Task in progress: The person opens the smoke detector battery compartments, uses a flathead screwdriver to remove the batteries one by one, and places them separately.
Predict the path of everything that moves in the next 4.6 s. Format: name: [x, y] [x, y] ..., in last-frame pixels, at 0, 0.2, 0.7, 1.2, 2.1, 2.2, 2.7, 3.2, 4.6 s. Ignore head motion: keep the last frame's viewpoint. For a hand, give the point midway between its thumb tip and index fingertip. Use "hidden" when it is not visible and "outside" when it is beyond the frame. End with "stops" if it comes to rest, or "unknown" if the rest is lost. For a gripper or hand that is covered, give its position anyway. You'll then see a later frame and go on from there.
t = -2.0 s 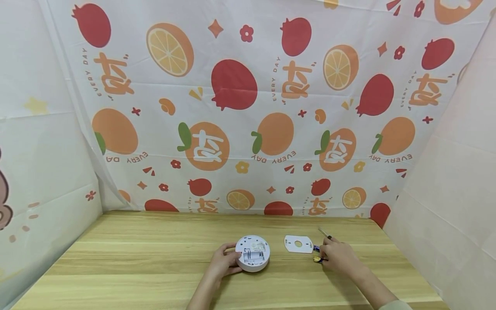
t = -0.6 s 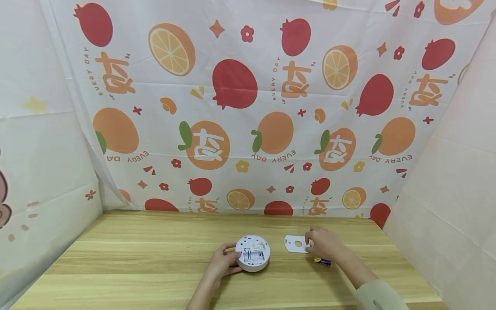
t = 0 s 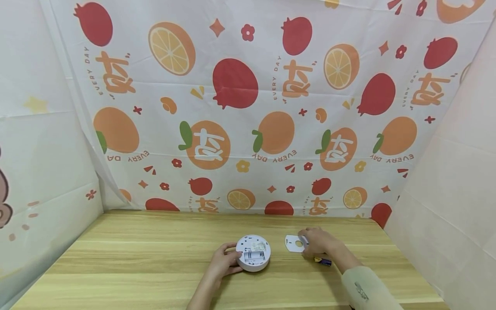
white battery cover plate: [298, 244] [298, 244] [296, 244] [295, 244] [295, 243] [293, 242] [290, 238] [279, 238] [256, 248]
right hand: [288, 246] [288, 247] [286, 247] [288, 249] [288, 247] [287, 246] [283, 243] [273, 243] [250, 252]

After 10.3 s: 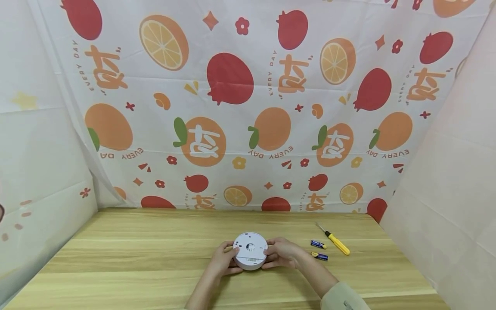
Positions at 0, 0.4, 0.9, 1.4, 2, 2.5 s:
round white smoke detector: [250, 251] [251, 251] [251, 251] [253, 248] [252, 241] hidden
left hand: [224, 248] [224, 248] [224, 250] [226, 246] [230, 237] unknown
right hand: [250, 250] [249, 251] [250, 251] [253, 239] [250, 236] unknown

